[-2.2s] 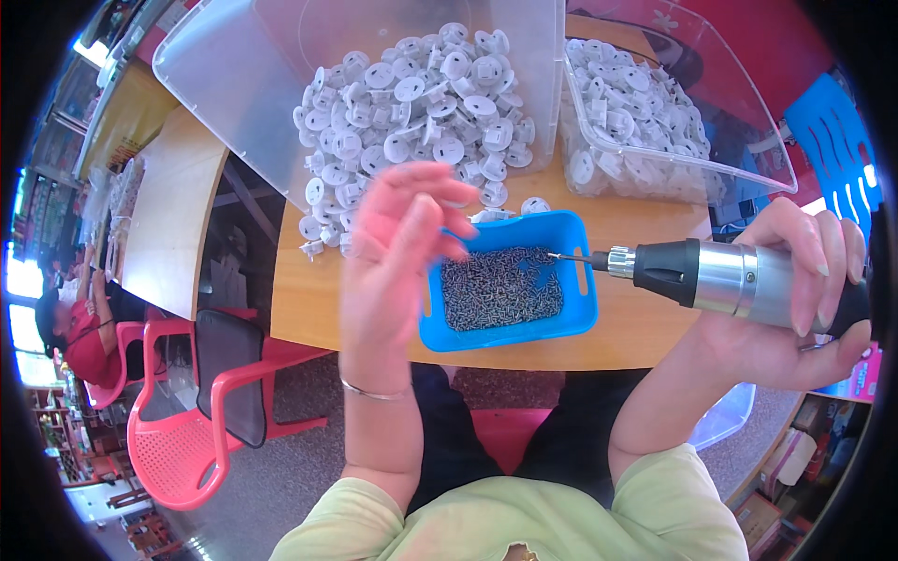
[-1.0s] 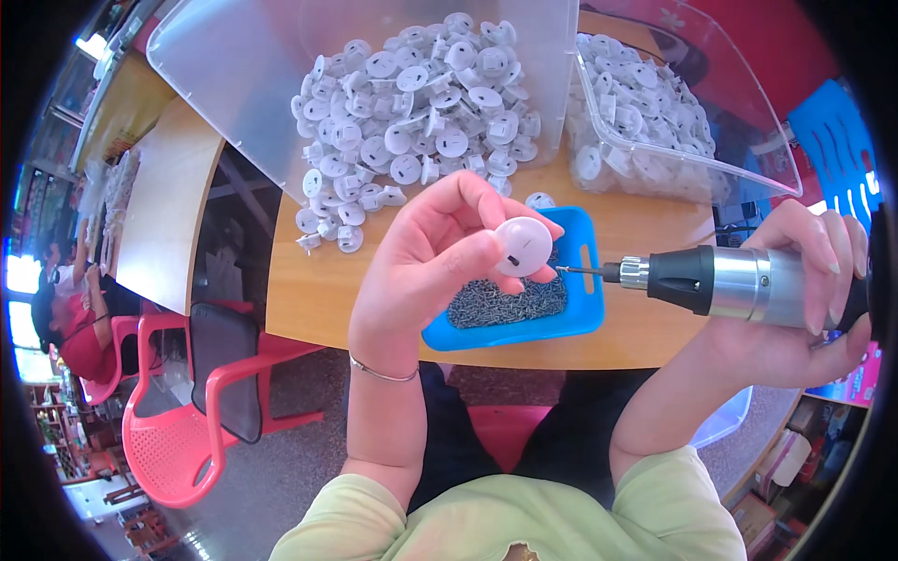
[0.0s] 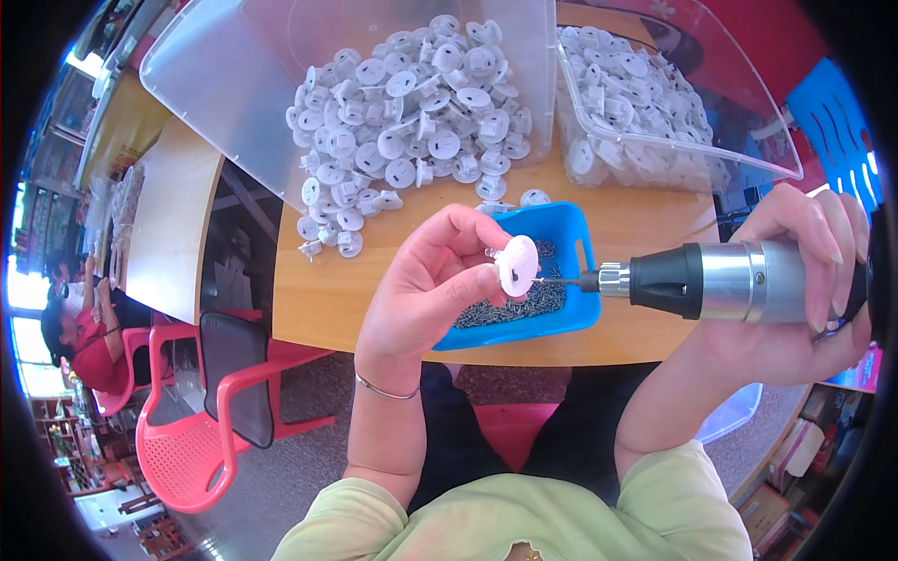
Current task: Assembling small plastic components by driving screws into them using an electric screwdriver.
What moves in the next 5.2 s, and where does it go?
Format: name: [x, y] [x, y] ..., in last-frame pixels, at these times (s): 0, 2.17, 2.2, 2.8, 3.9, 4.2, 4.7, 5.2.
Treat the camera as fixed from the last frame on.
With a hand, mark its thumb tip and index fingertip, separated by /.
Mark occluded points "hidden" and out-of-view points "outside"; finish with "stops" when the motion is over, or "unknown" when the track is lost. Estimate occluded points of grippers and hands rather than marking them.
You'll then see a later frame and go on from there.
silver and black electric screwdriver: [730, 280] [696, 284] [695, 284] [695, 288] [747, 303] [761, 309] [742, 307] [710, 280]
left hand: [505, 268]/[501, 242] [506, 264]/[506, 251] [507, 265]/[507, 252] [502, 263]/[505, 250] [490, 226]/[502, 220] [637, 59]/[607, 8] [480, 182]/[494, 166] [482, 190]/[494, 179]
right hand: [861, 354]/[857, 268] [853, 387]/[861, 274] [855, 383]/[861, 273] unknown

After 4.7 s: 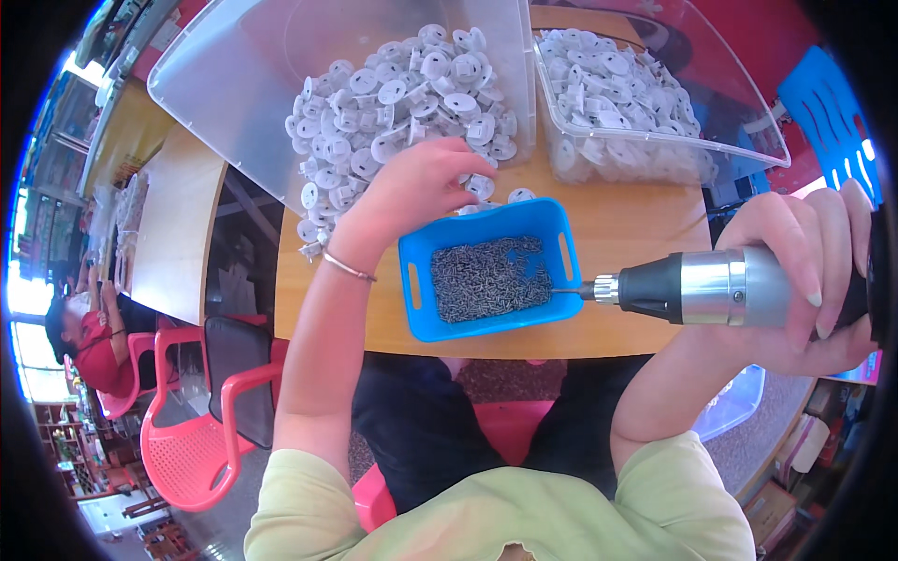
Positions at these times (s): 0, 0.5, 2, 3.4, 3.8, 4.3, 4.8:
silver and black electric screwdriver: [716, 288] [671, 256] [656, 218] [693, 270] [712, 261] [751, 256] [723, 254]
white round plastic component: [480, 187] [476, 188] [469, 256] [485, 259] [498, 242] [513, 233] [522, 225]
small metal screw: hidden hidden hidden [519, 233] [533, 228] [563, 235] [549, 229]
left hand: [469, 182]/[482, 166] [472, 190]/[483, 179] [518, 267]/[519, 251] [512, 207]/[520, 243] [483, 195]/[532, 199] [499, 215]/[533, 187] [504, 215]/[529, 184]

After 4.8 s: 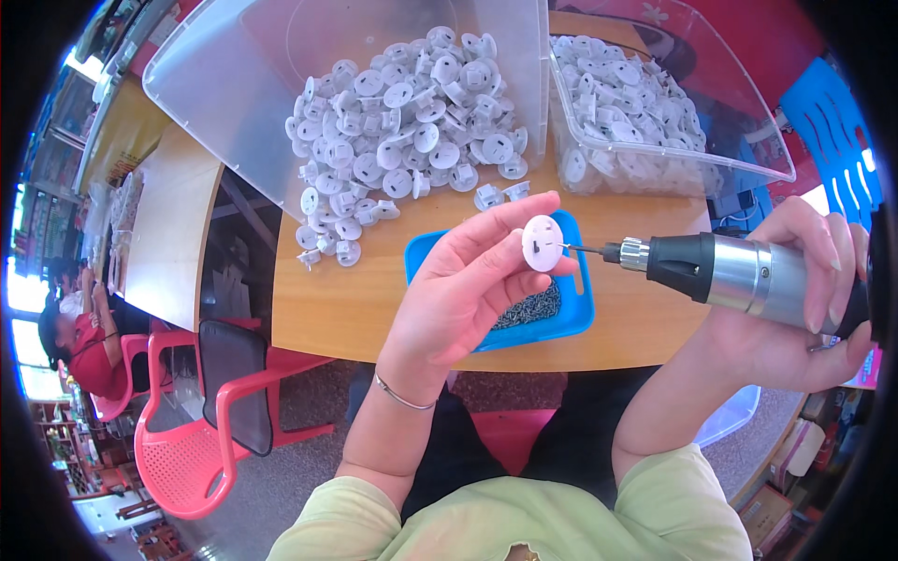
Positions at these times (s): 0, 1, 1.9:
silver and black electric screwdriver: [738, 275] [722, 272] [710, 294]
white round plastic component: [542, 243] [552, 256] [548, 263]
left hand: [520, 229]/[543, 197] [529, 237]/[555, 222] [523, 233]/[553, 236]
right hand: [862, 349]/[863, 273] [853, 361]/[853, 274] [837, 423]/[853, 324]

